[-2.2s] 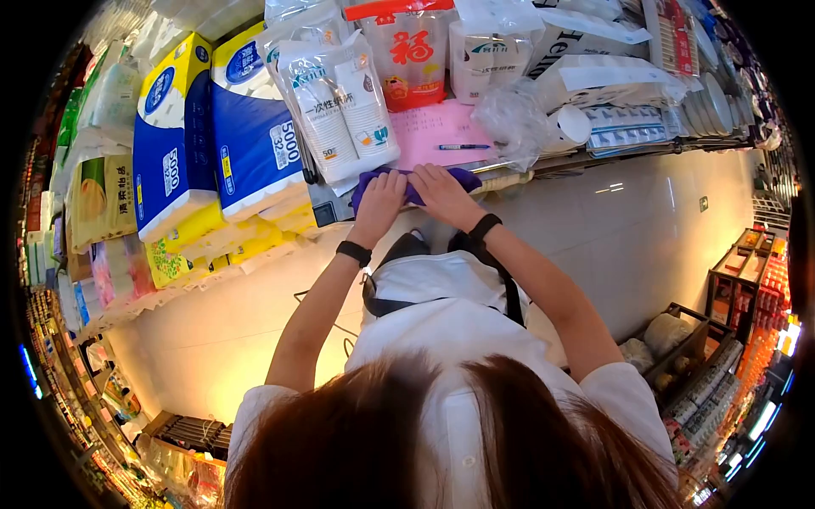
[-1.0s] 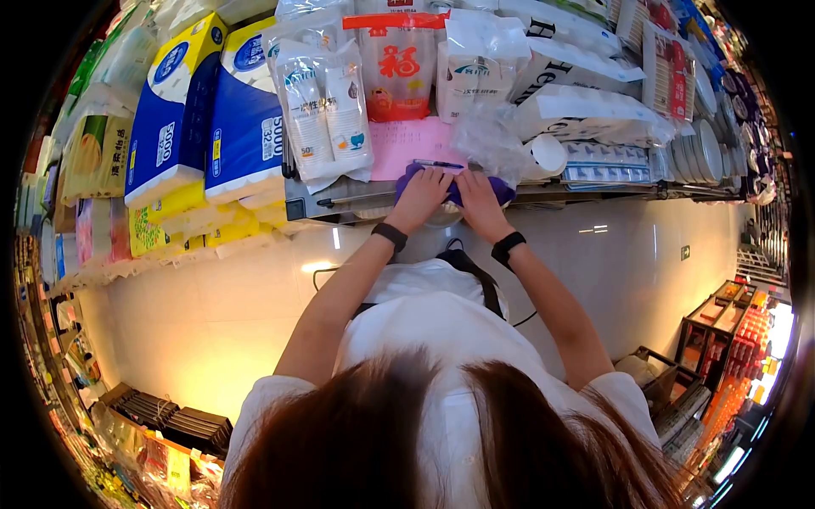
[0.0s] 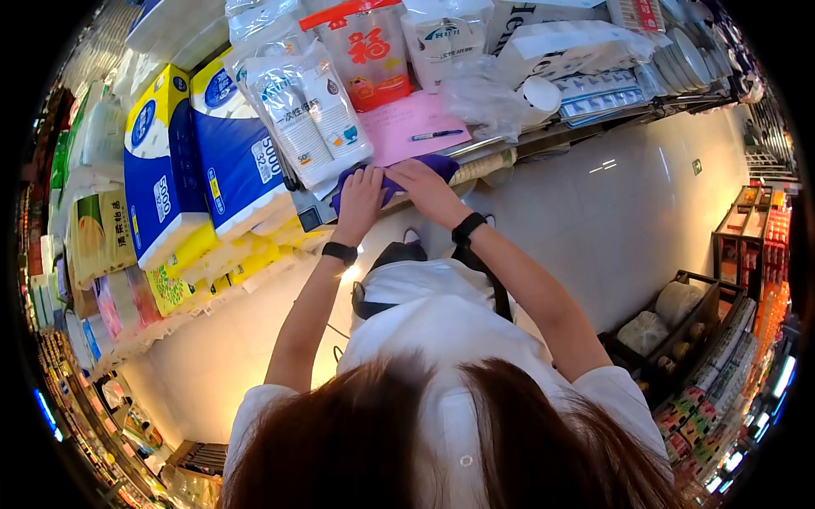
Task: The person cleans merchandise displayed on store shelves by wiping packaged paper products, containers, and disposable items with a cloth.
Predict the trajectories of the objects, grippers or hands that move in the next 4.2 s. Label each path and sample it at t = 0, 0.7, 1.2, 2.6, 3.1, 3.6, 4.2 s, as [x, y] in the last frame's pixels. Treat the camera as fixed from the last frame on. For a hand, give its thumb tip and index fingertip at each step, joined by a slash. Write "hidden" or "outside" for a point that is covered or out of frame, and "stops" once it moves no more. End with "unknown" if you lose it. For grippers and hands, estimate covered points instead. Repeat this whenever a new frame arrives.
purple cleaning cloth: [393, 182] [447, 158] [591, 174] [583, 106] [615, 99] [634, 97] [618, 99]
left hand: [383, 191]/[381, 174] [436, 175]/[434, 155] [569, 170]/[572, 155] [581, 125]/[592, 102] [618, 119]/[626, 98] [636, 111]/[645, 93] [608, 116]/[613, 97]
right hand: [407, 193]/[389, 171] [459, 178]/[446, 165] [591, 167]/[585, 160] [608, 130]/[596, 104] [638, 118]/[630, 101] [653, 117]/[648, 97] [629, 122]/[625, 95]

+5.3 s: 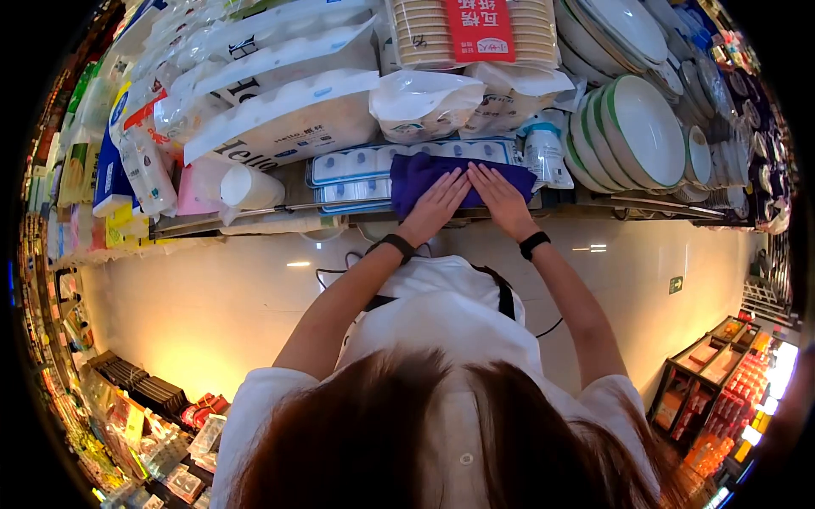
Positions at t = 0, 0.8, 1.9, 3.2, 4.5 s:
purple cleaning cloth: [461, 183] [403, 186] [387, 185] [489, 232] [498, 231]
left hand: [450, 204]/[468, 179] [385, 211]/[403, 184] [371, 209]/[393, 187] [462, 217]/[473, 199] [490, 240]/[488, 224]
right hand: [488, 197]/[471, 170] [424, 211]/[406, 175] [407, 205]/[389, 177] [499, 216]/[497, 203] [514, 211]/[520, 204]

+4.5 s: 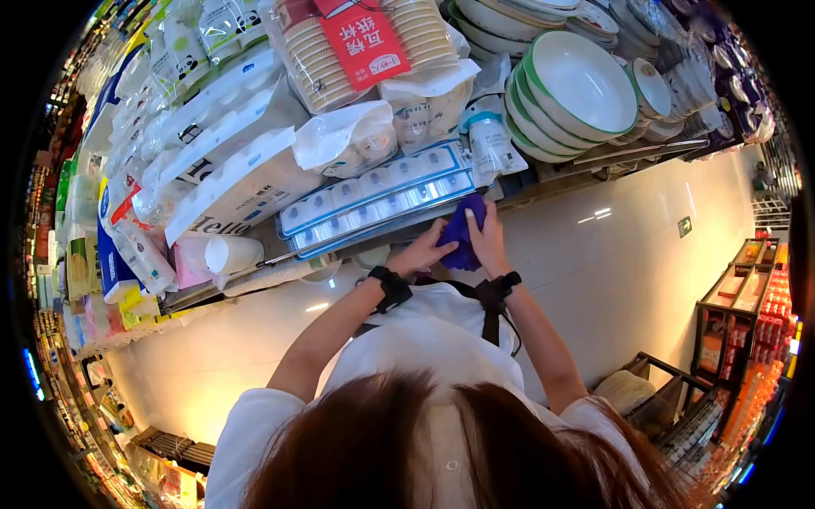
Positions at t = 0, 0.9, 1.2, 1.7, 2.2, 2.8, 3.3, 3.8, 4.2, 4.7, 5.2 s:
purple cleaning cloth: [462, 233] [426, 251] [425, 251] [408, 249] [344, 268] [271, 294] [279, 295] [280, 278] [285, 273] [379, 240] [478, 206]
left hand: [457, 244]/[453, 228] [420, 259]/[417, 242] [421, 255]/[419, 243] [400, 253]/[398, 244] [331, 275]/[332, 263] [260, 300]/[264, 290] [271, 303]/[275, 293] [282, 290]/[280, 286] [266, 284]/[266, 283] [361, 266]/[367, 259] [472, 236]/[468, 219]
right hand: [470, 209]/[477, 200] [419, 227]/[422, 216] [424, 225]/[424, 217] [421, 226]/[421, 216] [354, 247]/[356, 239] [273, 274]/[277, 262] [277, 278]/[280, 265] [266, 275]/[259, 252] [278, 274]/[263, 254] [372, 243]/[360, 222] [464, 209]/[459, 186]

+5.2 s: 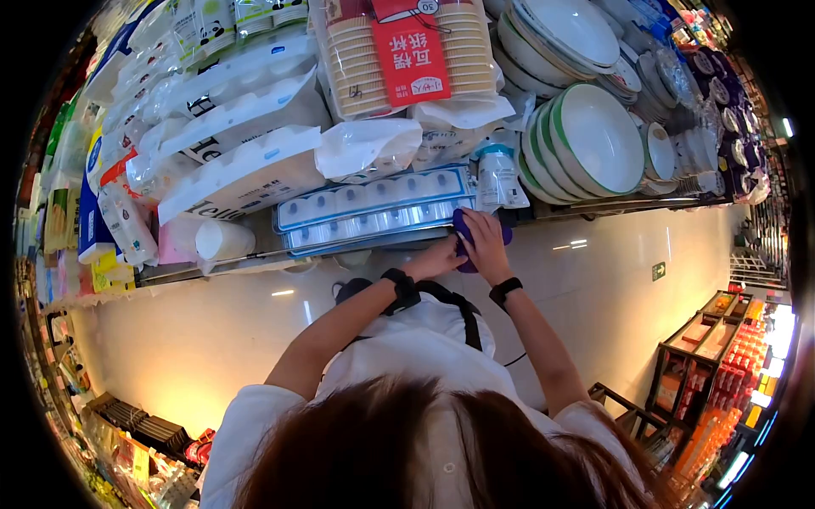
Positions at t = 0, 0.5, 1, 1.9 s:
purple cleaning cloth: [479, 237] [393, 257] [319, 274] [232, 296]
left hand: [465, 261]/[463, 244] [389, 273]/[384, 252] [320, 288]/[312, 277] [232, 311]/[227, 298]
right hand: [464, 237]/[464, 214] [387, 251]/[381, 227] [313, 266]/[302, 246] [232, 283]/[223, 267]

